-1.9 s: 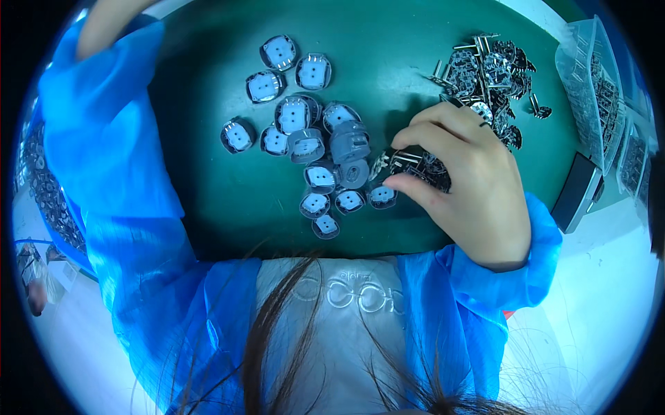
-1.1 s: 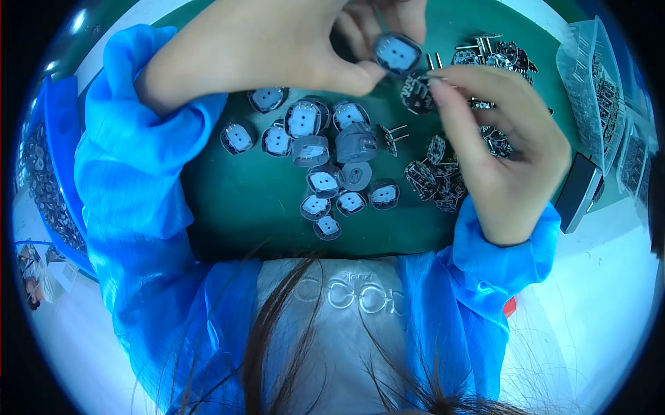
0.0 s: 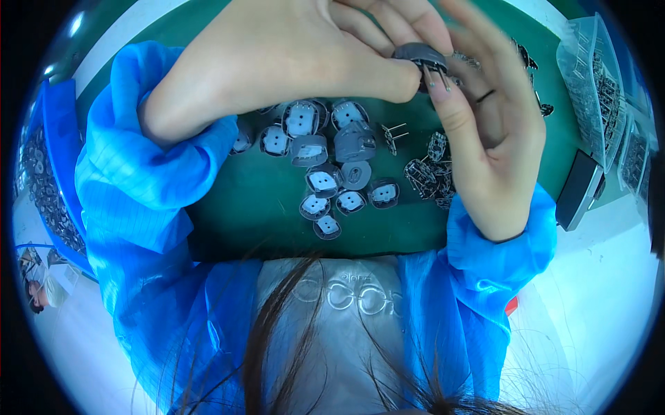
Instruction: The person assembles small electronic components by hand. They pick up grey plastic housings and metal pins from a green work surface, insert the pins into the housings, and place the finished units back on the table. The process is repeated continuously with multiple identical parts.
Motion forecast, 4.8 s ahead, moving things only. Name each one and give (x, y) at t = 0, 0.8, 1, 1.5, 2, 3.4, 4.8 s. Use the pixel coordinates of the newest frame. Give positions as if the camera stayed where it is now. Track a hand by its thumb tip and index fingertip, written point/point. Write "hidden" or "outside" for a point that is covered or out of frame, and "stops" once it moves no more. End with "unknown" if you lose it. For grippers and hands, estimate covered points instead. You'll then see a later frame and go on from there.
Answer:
grey plastic housing: (348, 114) (348, 114) (351, 113) (400, 69) (403, 81) hidden hidden
two-pin circuit board: (392, 138) (378, 136) (390, 126) (410, 89) (414, 90) hidden hidden
grey plastic housing: (274, 51) (274, 51) (274, 51) (274, 51) (274, 51) (274, 51) (391, 79)
left hand: (410, 98)/(428, 57) outside (319, 136)/(364, 105) (385, 94)/(415, 58) (401, 114)/(428, 80) unknown
right hand: (447, 68)/(460, 20) (391, 152)/(391, 117) (412, 133)/(407, 103) (434, 85)/(443, 59) (431, 82)/(455, 58) (418, 77)/(423, 64) (423, 80)/(433, 60)

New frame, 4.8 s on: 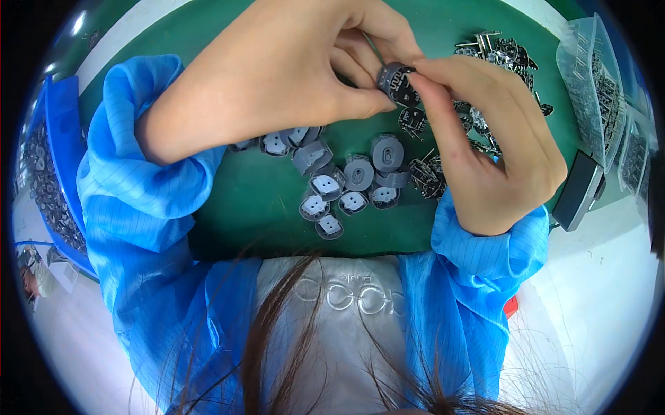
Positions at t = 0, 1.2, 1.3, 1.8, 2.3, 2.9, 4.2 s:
grey plastic housing: (393, 79) (428, 61) (430, 63) (438, 69) (442, 58) (419, 57) (403, 75)
two-pin circuit board: (405, 88) (437, 71) (438, 70) (448, 76) (450, 60) (422, 58) (393, 54)
left hand: (383, 109)/(413, 72) (413, 94)/(456, 28) (417, 97)/(460, 40) (407, 119)/(473, 54) (415, 106)/(453, 45) (424, 120)/(441, 53) (395, 110)/(420, 52)
right hand: (424, 80)/(434, 60) (451, 78)/(450, 29) (452, 81)/(452, 36) (446, 86)/(422, 32) (473, 88)/(493, 28) (429, 82)/(472, 13) (412, 110)/(413, 47)

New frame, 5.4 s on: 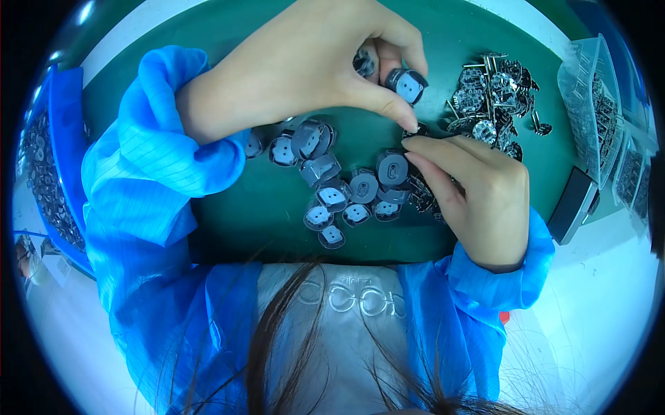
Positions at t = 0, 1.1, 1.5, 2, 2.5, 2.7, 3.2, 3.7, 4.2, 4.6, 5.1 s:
grey plastic housing: (406, 86) (413, 111) (439, 86) hidden hidden hidden hidden hidden hidden hidden hidden
two-pin circuit board: (364, 62) (364, 62) (364, 62) (364, 62) (362, 63) (370, 61) (363, 62) (379, 94) (407, 73) (409, 79) (369, 99)
two-pin circuit board: (416, 135) (426, 119) (446, 99) hidden hidden hidden hidden hidden hidden hidden hidden
grey plastic housing: hidden hidden hidden (297, 101) (297, 101) (318, 86) (336, 66) (363, 81) (373, 87) (375, 83) (367, 94)
left hand: (407, 129)/(406, 77) (392, 145)/(393, 104) (423, 113)/(444, 83) outside (266, 91)/(321, 45) (296, 114)/(329, 70) (318, 92)/(335, 47) (351, 113)/(362, 63) (347, 126)/(368, 73) (344, 118)/(362, 57) (334, 124)/(349, 79)
right hand: (421, 157)/(418, 140) (442, 108)/(448, 92) (452, 96)/(453, 49) (414, 76)/(410, 18) (368, 75)/(347, 37) (367, 81)/(372, 43) (377, 70)/(382, 54) (394, 89)/(381, 69) (423, 83)/(413, 53) (423, 80)/(428, 56) (391, 85)/(393, 67)

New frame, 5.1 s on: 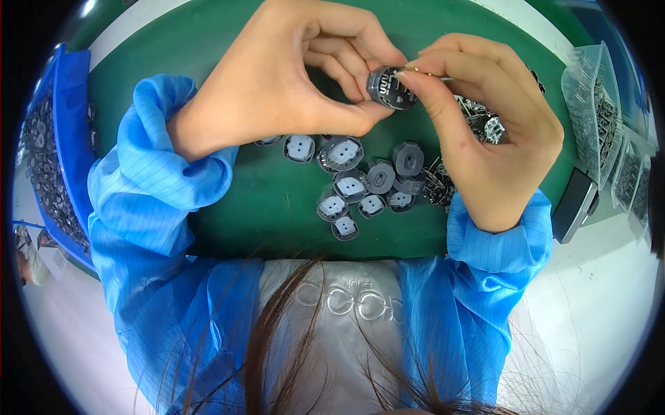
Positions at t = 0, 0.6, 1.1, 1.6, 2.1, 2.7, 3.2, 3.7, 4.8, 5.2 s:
two-pin circuit board: (397, 88) (382, 81) hidden hidden hidden hidden hidden hidden hidden hidden
grey plastic housing: (388, 86) (376, 69) hidden hidden hidden hidden hidden hidden hidden hidden
grey plastic housing: (407, 159) (407, 159) (407, 159) (415, 162) (420, 122) (425, 56) (402, 100) (401, 88) hidden hidden
two-pin circuit board: hidden hidden (507, 82) (523, 68) (466, 93) (451, 96) (436, 93) (416, 94) hidden hidden
grey plastic housing: (338, 123) (338, 123) (338, 123) (338, 123) (338, 123) (338, 123) (338, 123) (338, 123) (338, 123) (364, 106)
two-pin circuit board: (547, 128) (547, 128) hidden hidden hidden hidden hidden hidden (541, 124) (548, 98)
left hand: (356, 112)/(372, 70) (354, 87)/(371, 61) outside (389, 171)/(422, 166) (363, 67)/(397, 40) (427, 91)/(461, 44) (399, 125)/(434, 69) (394, 120)/(398, 68) outside (346, 121)/(385, 101)
right hand: (414, 77)/(420, 60) (387, 83)/(375, 37) (529, 62)/(529, 38) (525, 67)/(517, 31) (466, 82)/(459, 56) (454, 87)/(461, 66) (450, 85)/(462, 66) (429, 87)/(438, 74) (542, 122)/(541, 105) (550, 106)/(552, 84)

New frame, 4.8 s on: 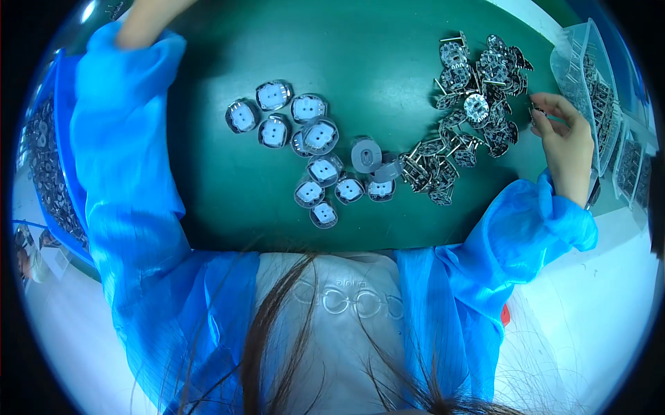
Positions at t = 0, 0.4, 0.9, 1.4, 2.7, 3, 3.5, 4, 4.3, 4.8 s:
grey plastic housing: (309, 108) (338, 88) (385, 69) (396, 80) (412, 78) (408, 82) (408, 54) hidden hidden hidden
two-pin circuit board: (537, 112) (535, 75) (409, 84) (409, 85) (423, 83) (420, 87) (426, 59) hidden hidden hidden
grey plastic housing: (319, 136) (319, 136) (319, 136) (319, 136) (319, 136) (319, 136) (319, 136) (319, 136) (352, 117) (361, 36)
two-pin circuit board: hidden hidden hidden hidden hidden hidden hidden (455, 103) (438, 95) (388, 107)
left hand: outside (322, 105)/(358, 83) (366, 95)/(393, 50) (375, 105)/(381, 61) (383, 106)/(410, 56) (376, 106)/(406, 59) (372, 75)/(400, 18) outside (331, 136)/(369, 115) (346, 65)/(392, 26)
right hand: (538, 109)/(536, 92) (536, 80)/(536, 58) (418, 80)/(425, 60) (423, 77)/(429, 64) (413, 78)/(408, 37) (407, 84)/(395, 37) (429, 75)/(434, 27) (454, 99)/(467, 73) (441, 105)/(456, 85) (408, 110)/(413, 97)

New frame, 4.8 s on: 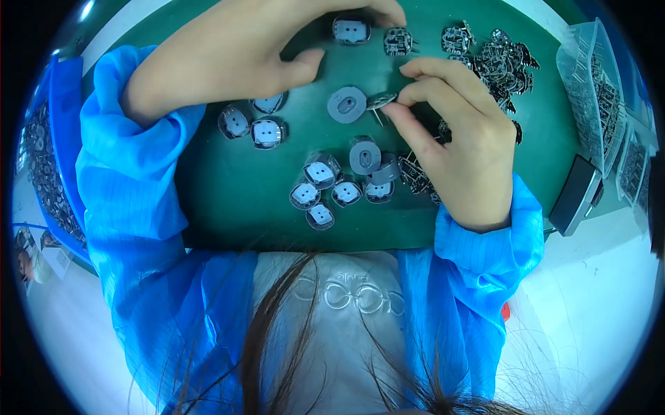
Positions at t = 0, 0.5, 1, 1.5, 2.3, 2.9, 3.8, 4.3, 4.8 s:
grey plastic housing: (351, 30) (347, 43) (380, 64) (385, 73) (384, 69) hidden hidden hidden hidden
two-pin circuit board: (381, 103) (386, 97) (441, 104) (408, 94) (390, 84) hidden hidden hidden hidden
grey plastic housing: (347, 105) (347, 105) (347, 105) (347, 105) (347, 105) (347, 105) (415, 64) (428, 70) (420, 73)
two-pin circuit board: (398, 41) (398, 41) (398, 41) hidden hidden (397, 45) (448, 38) (440, 76) (431, 77)
left hand: (337, 61)/(384, 19) (333, 64)/(343, 25) (361, 88)/(385, 43) (359, 98)/(379, 56) (351, 90)/(377, 58) unknown
right hand: (402, 106)/(407, 92) (403, 102)/(396, 83) (435, 89)/(405, 49) (413, 83)/(413, 56) (391, 81)/(391, 25) (415, 59)/(420, 36) (459, 59)/(458, 29) (451, 70)/(460, 58) (445, 65)/(458, 59)

